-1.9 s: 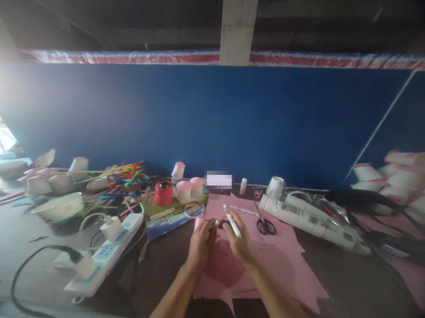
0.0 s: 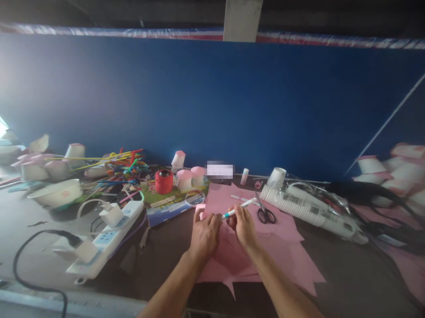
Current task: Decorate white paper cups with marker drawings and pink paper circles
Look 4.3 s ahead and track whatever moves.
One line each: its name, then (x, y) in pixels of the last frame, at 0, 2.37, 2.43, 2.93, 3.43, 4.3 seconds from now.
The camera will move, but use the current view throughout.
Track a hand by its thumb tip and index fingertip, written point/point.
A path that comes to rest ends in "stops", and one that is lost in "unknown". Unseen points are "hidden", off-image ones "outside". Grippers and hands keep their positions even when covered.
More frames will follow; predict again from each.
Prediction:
white marker with teal band: (239, 208) (233, 193) (233, 192) (253, 205) stops
pink paper sheet with curved cutouts: (226, 242) (215, 220) (216, 217) (209, 199) (212, 202) (212, 202)
left hand: (218, 222)/(224, 219) (213, 218)/(211, 215) (211, 214)/(210, 212) (184, 202)/(190, 198) (190, 202)/(196, 200) (189, 201)/(196, 201)
right hand: (236, 204)/(229, 213) (232, 207)/(228, 202) (234, 206)/(230, 199) (263, 210)/(264, 205) (262, 210)/(265, 208) (264, 211)/(264, 209)

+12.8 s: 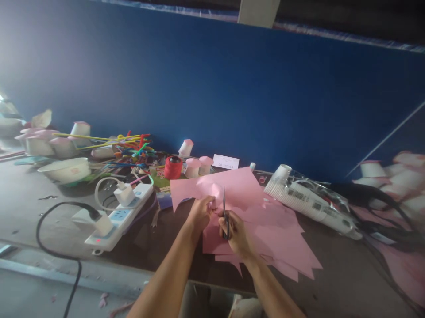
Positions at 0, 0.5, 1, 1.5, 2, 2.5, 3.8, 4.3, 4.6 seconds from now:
pink paper sheet with curved cutouts: (222, 190) (221, 190) (221, 190) (221, 192) (232, 188) (226, 191) (233, 194) stops
left hand: (213, 211)/(218, 204) (217, 209)/(217, 205) (216, 200)/(212, 202) (214, 200)/(211, 199) (208, 188)/(216, 189) (214, 191)/(212, 194) (221, 197)/(219, 193) (221, 197)/(219, 196) (221, 199)/(219, 198)

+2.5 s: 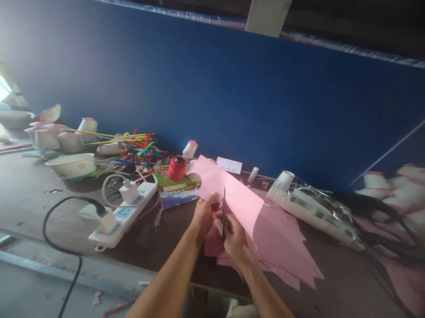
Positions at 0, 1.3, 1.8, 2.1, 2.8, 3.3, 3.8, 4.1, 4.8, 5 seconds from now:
pink paper sheet with curved cutouts: (230, 194) (237, 198) stops
black-handled scissors: (224, 217) (231, 215) (230, 216) (231, 214) (233, 216) stops
left hand: (218, 193)/(215, 196) (225, 199)/(223, 195) (224, 200)/(223, 199) (225, 202)/(222, 200) (224, 204)/(222, 199) (221, 195)/(222, 196) (226, 196)/(224, 196) (228, 199)/(226, 200) stops
right hand: (217, 219)/(216, 216) (225, 218)/(223, 220) (225, 220)/(223, 221) (225, 219)/(224, 219) (228, 223)/(230, 226) (231, 224)/(231, 224) (227, 224)/(227, 220) (228, 221)/(229, 219) stops

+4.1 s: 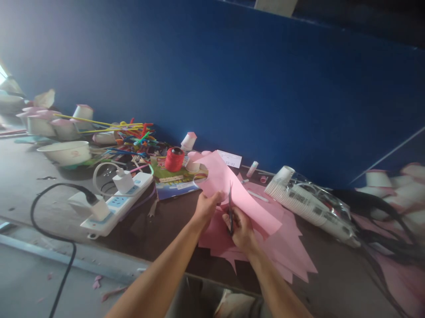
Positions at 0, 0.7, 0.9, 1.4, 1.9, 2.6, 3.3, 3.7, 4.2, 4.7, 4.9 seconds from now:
left hand: (224, 192)/(222, 193) (224, 193)/(223, 194) (223, 193)/(223, 195) (221, 193)/(220, 194) (223, 194)/(221, 196) (218, 197)/(215, 199) (222, 196)/(219, 195) (221, 197)/(218, 197) (221, 196)/(216, 197) (224, 198)/(222, 195) (224, 199)/(221, 196)

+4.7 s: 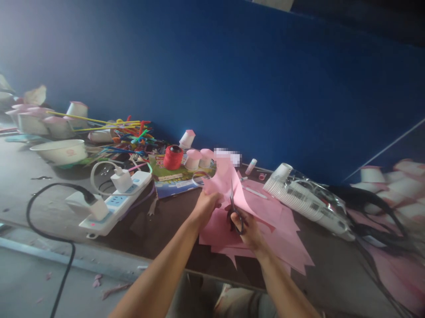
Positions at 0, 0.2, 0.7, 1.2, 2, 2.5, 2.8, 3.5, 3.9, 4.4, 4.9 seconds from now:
pink paper sheet with curved cutouts: (234, 188) (236, 189) (236, 189) (240, 188) (244, 194) (245, 197) (244, 197) (248, 197) (232, 186) (244, 219) (237, 201)
black-handled scissors: (233, 209) (233, 209) (233, 209) (236, 206) (235, 204) (236, 205) (237, 205) (236, 208) (242, 234) (286, 204) (256, 185)
left hand: (224, 196)/(222, 193) (224, 196)/(221, 194) (223, 195)/(220, 193) (234, 196)/(232, 197) (230, 198)/(232, 202) (231, 197)/(233, 204) (231, 199)/(231, 203) (228, 192)/(229, 195) (217, 187)/(218, 188) (232, 194)/(234, 196) (226, 190)/(227, 188)
right hand: (232, 212)/(227, 212) (230, 213)/(227, 212) (230, 214)/(227, 214) (233, 209)/(230, 214) (234, 211)/(226, 205) (241, 211)/(229, 207) (239, 208)/(227, 206) (236, 210)/(227, 204) (251, 250)/(236, 246) (280, 194)/(284, 188) (246, 187)/(251, 180)

